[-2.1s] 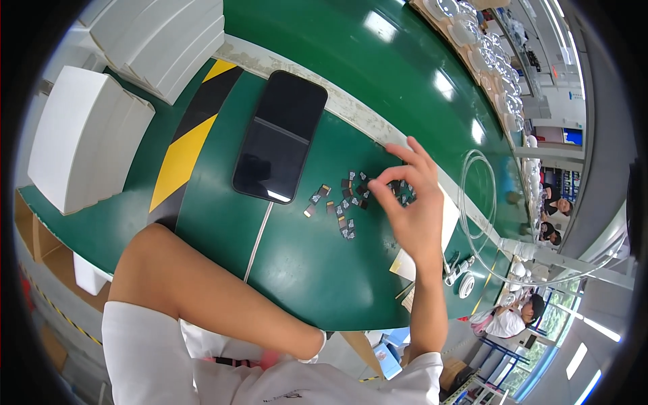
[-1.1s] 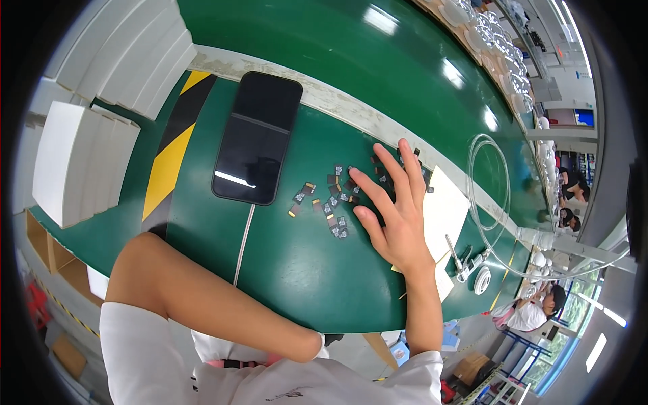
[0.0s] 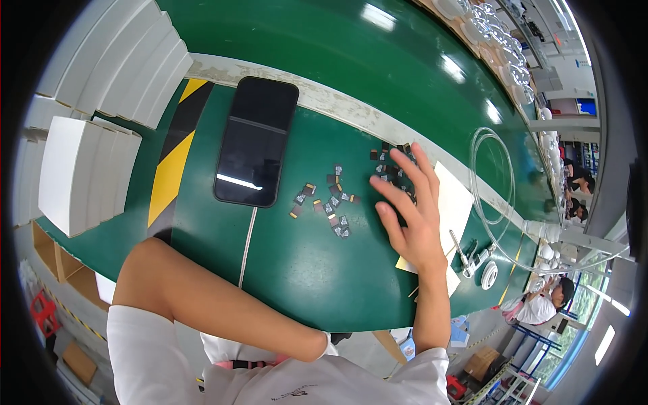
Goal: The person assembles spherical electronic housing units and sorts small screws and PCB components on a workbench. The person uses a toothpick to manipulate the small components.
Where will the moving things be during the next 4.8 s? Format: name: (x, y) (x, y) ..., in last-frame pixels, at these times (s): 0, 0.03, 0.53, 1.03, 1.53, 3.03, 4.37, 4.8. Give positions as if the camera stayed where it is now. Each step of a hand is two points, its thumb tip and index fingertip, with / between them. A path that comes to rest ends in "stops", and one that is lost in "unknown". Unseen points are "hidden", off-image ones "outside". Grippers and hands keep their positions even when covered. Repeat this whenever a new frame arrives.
microSD card with white print: (344, 233) (344, 233) (344, 233) (344, 233) (344, 233) (344, 233) (344, 233) (376, 208)
left hand: (295, 345)/(300, 343) (299, 343)/(304, 342) (291, 335)/(296, 334) (308, 347)/(312, 340) (305, 342)/(313, 340) (293, 343)/(295, 340) (297, 343)/(302, 340) (299, 343)/(303, 340)
right hand: (384, 204)/(378, 183) (385, 209)/(379, 190) (376, 219)/(369, 206) (362, 203)/(357, 170) (356, 206)/(352, 180) (378, 209)/(367, 191) (381, 237)/(363, 210) (390, 225)/(375, 214)

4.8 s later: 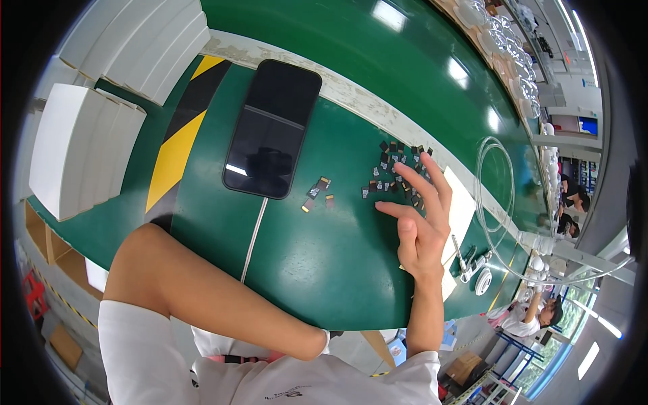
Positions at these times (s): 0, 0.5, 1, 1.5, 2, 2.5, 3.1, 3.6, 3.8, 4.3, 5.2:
black microSD card: (323, 183) (323, 183) (337, 167) hidden hidden hidden hidden hidden hidden hidden hidden
black microSD card: (329, 201) (356, 200) hidden hidden hidden hidden hidden hidden hidden hidden hidden
left hand: (289, 338)/(293, 335) (298, 342)/(303, 338) (297, 339)/(304, 339) (296, 336)/(304, 334) (301, 338)/(310, 335) (303, 338)/(313, 335) (308, 339)/(318, 335) (313, 338)/(324, 333) (315, 338)/(327, 333) (319, 335)/(332, 329) (306, 337)/(323, 330)
right hand: (394, 223)/(378, 211) (358, 225)/(359, 202) (346, 205)/(345, 171) (353, 204)/(351, 193) (379, 206)/(382, 206) (391, 208)/(389, 206) (376, 194)/(378, 188) (372, 198)/(374, 191) (374, 199)/(374, 190) (332, 224)/(329, 195) (395, 195)/(403, 167)

